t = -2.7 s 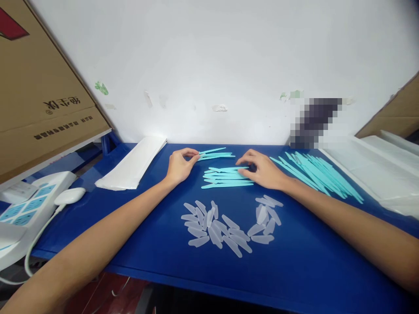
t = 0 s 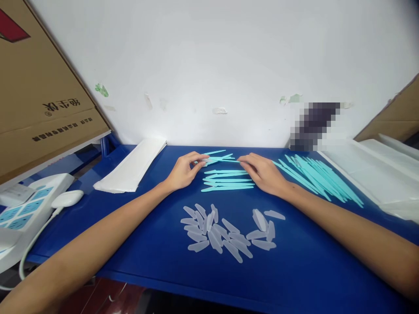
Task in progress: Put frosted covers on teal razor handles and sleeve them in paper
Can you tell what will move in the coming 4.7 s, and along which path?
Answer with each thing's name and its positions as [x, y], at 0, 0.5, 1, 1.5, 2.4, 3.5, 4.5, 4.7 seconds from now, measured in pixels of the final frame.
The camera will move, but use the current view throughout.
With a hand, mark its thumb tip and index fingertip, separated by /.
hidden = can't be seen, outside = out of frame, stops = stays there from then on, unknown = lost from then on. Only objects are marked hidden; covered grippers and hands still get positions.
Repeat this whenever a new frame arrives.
teal razor handle: hidden hidden hidden [230, 160] [230, 158] [229, 159] [224, 166] [223, 167]
frosted razor cover: [204, 161] [203, 161] [215, 163] hidden hidden hidden hidden hidden
left hand: [206, 162]/[211, 159] [206, 162]/[212, 158] [214, 165]/[221, 160] [201, 156]/[202, 156] [203, 159]/[200, 159] [201, 157]/[200, 157] [205, 165]/[205, 163] [208, 170]/[209, 169]
right hand: [243, 164]/[236, 163] [242, 164]/[236, 164] [240, 167]/[232, 166] [244, 166]/[232, 162] [240, 165]/[241, 169] [250, 158]/[240, 158] [244, 166]/[245, 169] [242, 171]/[243, 174]

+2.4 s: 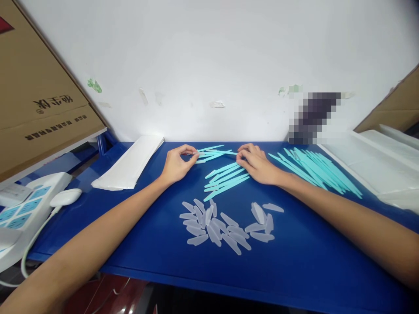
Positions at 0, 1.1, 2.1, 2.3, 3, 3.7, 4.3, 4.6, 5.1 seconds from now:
teal razor handle: [228, 153] [227, 153] [222, 160] [221, 161] hidden hidden hidden hidden hidden
teal razor handle: hidden hidden hidden hidden [227, 163] [230, 153] [230, 150] [219, 154] [221, 155]
frosted razor cover: hidden hidden hidden hidden [213, 208] [218, 207] [209, 156] [195, 153] [201, 154]
left hand: [200, 154]/[198, 154] [198, 152]/[198, 152] [203, 160]/[203, 158] [206, 165]/[207, 164] [217, 194]/[218, 191] [219, 207]/[224, 206] [211, 163]/[215, 158] [193, 148]/[192, 151] [200, 155]/[199, 155]
right hand: [238, 159]/[239, 163] [248, 151]/[238, 152] [242, 160]/[243, 163] [241, 165]/[241, 168] [237, 163]/[240, 166] [242, 154]/[246, 159] [244, 153]/[246, 157] [240, 160]/[242, 163] [240, 159]/[244, 162]

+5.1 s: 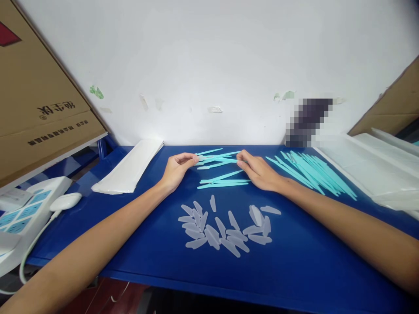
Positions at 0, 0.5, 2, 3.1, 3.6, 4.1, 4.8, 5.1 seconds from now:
teal razor handle: [222, 177] [222, 177] [222, 161] [221, 156] [220, 164] hidden hidden hidden
teal razor handle: hidden hidden [225, 181] [225, 181] [225, 181] [223, 176] [220, 175] [223, 159]
frosted razor cover: [233, 220] [233, 220] [233, 220] [233, 220] [233, 220] [235, 222] [189, 150] [197, 158]
left hand: [199, 159]/[198, 159] [204, 166]/[203, 167] [200, 159]/[196, 158] [201, 160]/[199, 158] [205, 164]/[205, 163] [232, 221]/[240, 219] [193, 153]/[192, 151] [199, 157]/[198, 155]
right hand: [238, 162]/[242, 166] [238, 162]/[236, 160] [240, 161]/[244, 165] [241, 159]/[244, 164] [236, 170]/[237, 168] [232, 175]/[236, 176] [231, 173]/[236, 176] [235, 166]/[239, 170]

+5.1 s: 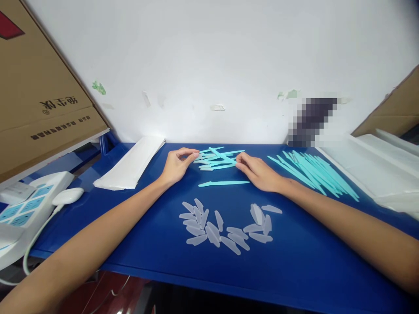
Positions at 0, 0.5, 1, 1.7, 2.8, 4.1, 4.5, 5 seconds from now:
white paper sleeve: [132, 162] [132, 162] [132, 162] [132, 162] [132, 162] [137, 160] [135, 148] [156, 134]
teal razor handle: [225, 157] [220, 164] [221, 165] hidden hidden hidden hidden hidden
teal razor handle: [223, 183] [223, 183] [223, 183] [220, 180] [222, 164] hidden hidden hidden
frosted razor cover: [257, 214] [257, 214] [257, 214] [261, 216] [201, 159] hidden hidden hidden
bunch of covered teal razors: hidden hidden [219, 159] [219, 159] [219, 159] [213, 161] [212, 165] [251, 142]
left hand: [201, 154]/[200, 153] [203, 158]/[199, 157] [205, 160]/[204, 160] [259, 215]/[262, 211] [201, 154]/[201, 156] [156, 159]/[139, 147] [155, 146]/[137, 128] [165, 135]/[149, 121]
right hand: [237, 164]/[241, 169] [235, 167]/[239, 171] [235, 171]/[237, 167] [243, 181]/[237, 179] [239, 163]/[242, 168] [220, 170]/[212, 158] [221, 171]/[219, 167] [235, 141]/[240, 148]

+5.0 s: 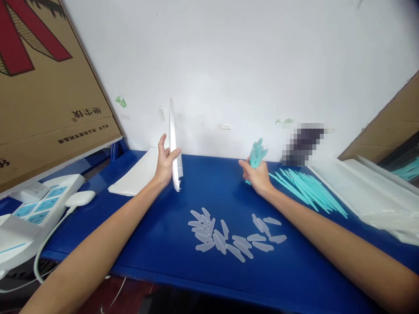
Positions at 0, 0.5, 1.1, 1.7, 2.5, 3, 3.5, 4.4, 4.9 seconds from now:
white paper sleeve: [175, 147] [178, 153] [186, 156] [199, 158] [233, 175] [306, 185] [384, 195] stops
bunch of covered teal razors: [255, 160] [228, 170] [218, 170] [233, 172] [265, 176] hidden hidden hidden hidden
large bunch of teal razor handles: [300, 187] [300, 187] [300, 187] [300, 187] [300, 187] [300, 187] [300, 187] [291, 188] [229, 181]
left hand: [180, 147]/[165, 133] [176, 144]/[183, 146] [190, 156]/[192, 152] [203, 160]/[218, 164] [215, 176]/[219, 210] [206, 169]/[212, 179] [212, 170]/[215, 181] [215, 174]/[218, 185] [202, 170]/[202, 177]
right hand: [240, 157]/[244, 163] [224, 175]/[230, 180] [215, 179]/[211, 170] [222, 156]/[216, 144] [246, 164]/[231, 171] unknown

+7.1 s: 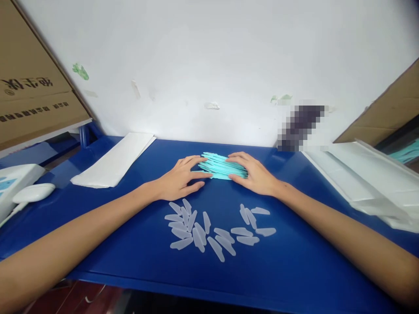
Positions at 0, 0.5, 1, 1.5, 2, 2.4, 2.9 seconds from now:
left hand: [204, 184]/[214, 177] [204, 185]/[212, 180] [203, 187]/[212, 184] [205, 185]/[212, 168] [204, 183]/[211, 174] stops
right hand: [230, 176]/[226, 162] [231, 172]/[225, 163] [231, 172]/[226, 162] [233, 170]/[226, 163] [233, 173]/[225, 163] [233, 176]/[227, 177] [232, 178]/[227, 177]

